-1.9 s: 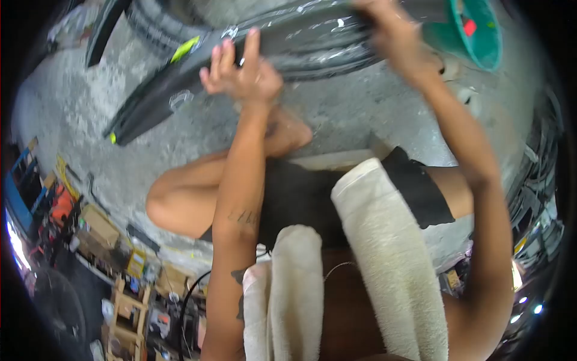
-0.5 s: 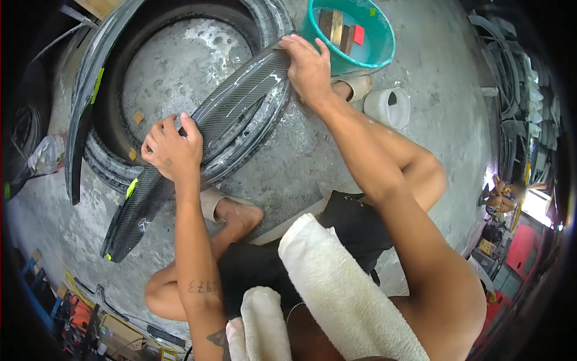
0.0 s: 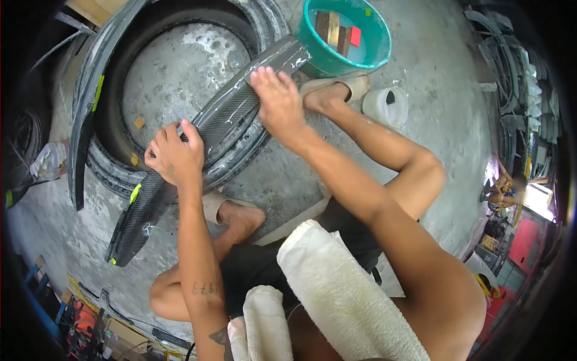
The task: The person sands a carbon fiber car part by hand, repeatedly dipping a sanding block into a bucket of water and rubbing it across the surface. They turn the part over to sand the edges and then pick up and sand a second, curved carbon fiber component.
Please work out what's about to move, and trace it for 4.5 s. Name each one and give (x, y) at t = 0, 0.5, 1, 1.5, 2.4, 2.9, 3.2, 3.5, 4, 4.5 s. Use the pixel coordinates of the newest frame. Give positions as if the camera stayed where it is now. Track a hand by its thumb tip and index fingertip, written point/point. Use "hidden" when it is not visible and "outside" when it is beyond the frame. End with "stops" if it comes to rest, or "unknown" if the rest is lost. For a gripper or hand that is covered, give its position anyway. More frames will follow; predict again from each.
long carbon fiber part with yellow tape: (215, 120) (218, 120) (215, 121) (212, 122) (208, 124) (203, 128) (202, 129) (203, 131) (187, 147) (185, 170)
small dark sanding block: hidden hidden hidden hidden (317, 22) (339, 46) (332, 39) (320, 42) (293, 50) (321, 104)
left hand: (183, 121)/(173, 122) (185, 122)/(176, 125) (183, 122)/(179, 129) (185, 122)/(182, 131) (183, 122)/(180, 132) (183, 122)/(181, 132) (184, 123)/(182, 134) (183, 127)/(177, 128) (156, 219)/(163, 207) (113, 231)/(109, 214)
right hand: (271, 87)/(259, 69) (288, 67)/(284, 47) (255, 94)/(242, 85) (285, 60)/(272, 50) (320, 31)/(312, 24) (340, 53)/(333, 50) (333, 43)/(328, 38) (299, 66)/(294, 53) (299, 52)/(294, 45) (325, 105)/(317, 104)

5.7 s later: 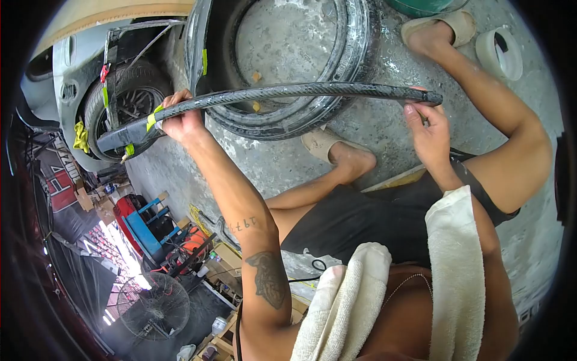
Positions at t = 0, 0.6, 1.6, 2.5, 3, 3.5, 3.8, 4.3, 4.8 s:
long carbon fiber part with yellow tape: (279, 91) (296, 101) (304, 71) (295, 70) (296, 68) (302, 69) (302, 73) (295, 68) (289, 74)
small dark sanding block: (408, 102) hidden (392, 113) (393, 108) (393, 108) (392, 108) (392, 110) (392, 110) hidden
left hand: (156, 102)/(162, 110) (152, 124)/(156, 127) (241, 59)/(222, 55) (310, 86)/(307, 62) (312, 85)/(309, 60) (312, 86)/(302, 57) (308, 92)/(293, 63) (320, 104)/(309, 70) (322, 112)/(300, 83)
right hand: (406, 109)/(405, 104) (402, 112)/(402, 107) (397, 118)/(395, 113) (399, 116)/(397, 110) (399, 116)/(397, 109) (399, 117)/(397, 110) (403, 122)/(397, 111) (405, 121)/(397, 110) (408, 121)/(400, 114)

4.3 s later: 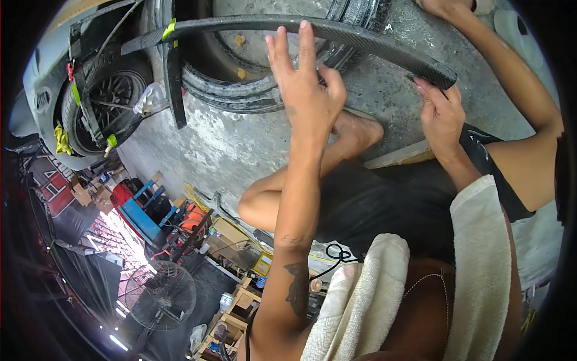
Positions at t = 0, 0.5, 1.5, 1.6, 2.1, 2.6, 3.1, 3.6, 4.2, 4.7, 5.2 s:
long carbon fiber part with yellow tape: (284, 23) (277, 33) (277, 33) (277, 33) (277, 34) (280, 35) (299, 39) stops
left hand: (320, 69)/(303, 24) (324, 79)/(292, 42) (326, 77)/(309, 36) (318, 73)/(300, 35) (315, 72)/(307, 38) (308, 71)/(298, 35) (338, 81)/(341, 41) (347, 84)/(353, 45) (335, 78)/(337, 41) (337, 79)/(340, 43) (333, 74)/(338, 43)

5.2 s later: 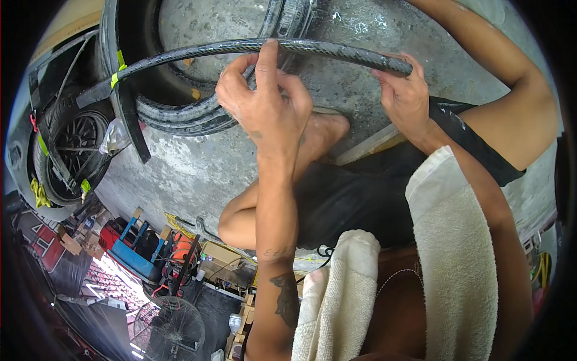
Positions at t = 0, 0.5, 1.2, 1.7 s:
long carbon fiber part with yellow tape: (238, 45) (238, 46) (198, 30) (180, 34)
small dark sanding block: hidden hidden (370, 64) (395, 52)
left hand: (276, 76)/(274, 41) (289, 80)/(285, 45) (268, 128)/(250, 109) (266, 125)/(231, 108)
right hand: (386, 78)/(374, 68) (385, 77)/(375, 68) (380, 68)/(377, 63) (404, 59)/(397, 53)

